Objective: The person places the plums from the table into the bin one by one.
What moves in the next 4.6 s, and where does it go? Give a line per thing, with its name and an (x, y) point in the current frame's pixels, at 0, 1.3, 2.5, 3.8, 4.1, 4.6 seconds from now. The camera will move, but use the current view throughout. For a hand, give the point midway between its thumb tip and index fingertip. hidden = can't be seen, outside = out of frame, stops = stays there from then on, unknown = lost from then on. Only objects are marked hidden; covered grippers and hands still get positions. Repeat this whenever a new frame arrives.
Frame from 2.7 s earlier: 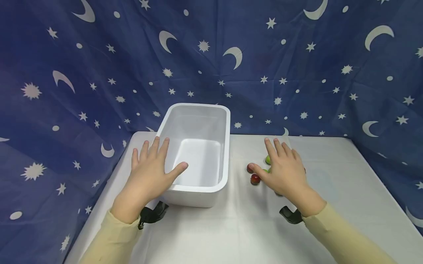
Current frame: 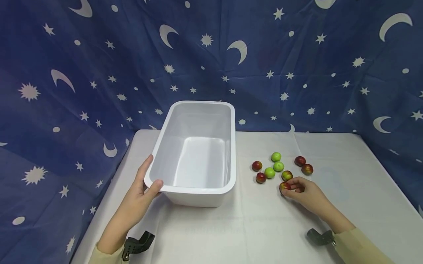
red-yellow plum: (285, 188) (275, 160) (213, 128) (181, 168) stops
right hand: (283, 188) (274, 164) (212, 129) (194, 142) (200, 132) (246, 138)

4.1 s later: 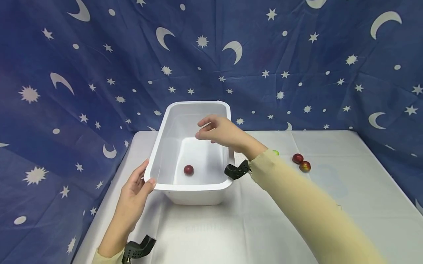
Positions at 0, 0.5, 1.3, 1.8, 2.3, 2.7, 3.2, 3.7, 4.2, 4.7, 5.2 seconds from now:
red-green plum: (285, 174) (285, 174) (285, 174) (285, 174) (285, 174) (286, 174) (287, 172) (280, 148) (260, 132) (243, 126) (216, 120)
right hand: (197, 132) (243, 137) (282, 162) (286, 169) (283, 173) (283, 174) (285, 172) (278, 150) (258, 135) (241, 127) (215, 123)

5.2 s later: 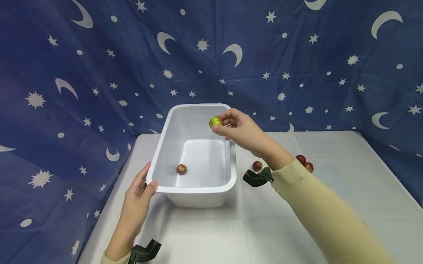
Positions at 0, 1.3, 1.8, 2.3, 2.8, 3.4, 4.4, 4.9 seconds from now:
red-green plum: (215, 122) (188, 146) (188, 155) (189, 172) stops
right hand: (215, 125) (191, 148) (190, 147) (201, 133) (235, 133) (260, 156) (270, 172) (268, 171)

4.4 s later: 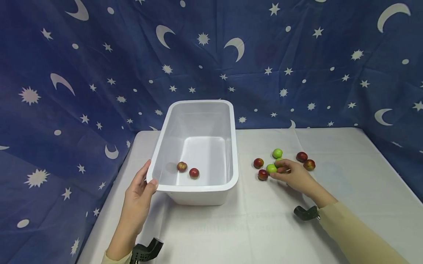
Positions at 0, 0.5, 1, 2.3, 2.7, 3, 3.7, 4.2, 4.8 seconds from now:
green plum: (272, 169) (271, 169) (271, 170) (269, 141) (259, 132) (249, 124) (204, 126) (197, 139) (199, 140)
right hand: (272, 169) (270, 168) (270, 171) (267, 143) (258, 134) (247, 126) (202, 129) (196, 141) (198, 142)

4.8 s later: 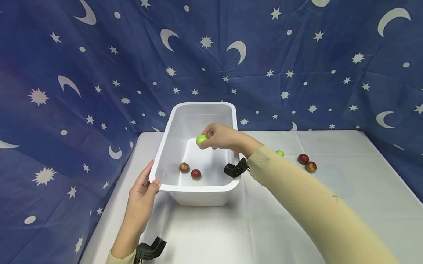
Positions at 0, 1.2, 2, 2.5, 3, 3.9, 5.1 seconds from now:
green plum: (202, 141) (209, 162) stops
green plum: (284, 167) (284, 167) (284, 167) (284, 167) (285, 168) (284, 167) (283, 147)
right hand: (200, 143) (244, 132) (278, 154) (282, 161) (280, 167) (280, 165) (280, 147)

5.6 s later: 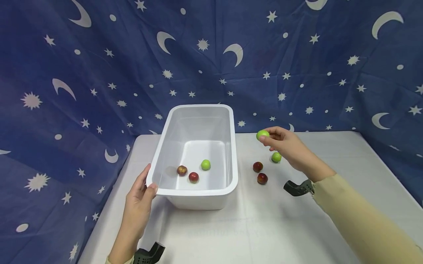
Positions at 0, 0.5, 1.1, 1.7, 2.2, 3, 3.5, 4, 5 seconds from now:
green plum: (263, 136) (246, 134) (233, 132) (208, 124) (198, 126) (195, 143) (206, 181) stops
right hand: (259, 136) (243, 135) (229, 132) (205, 124) (195, 126) (193, 144) (198, 137) (230, 129) (274, 147)

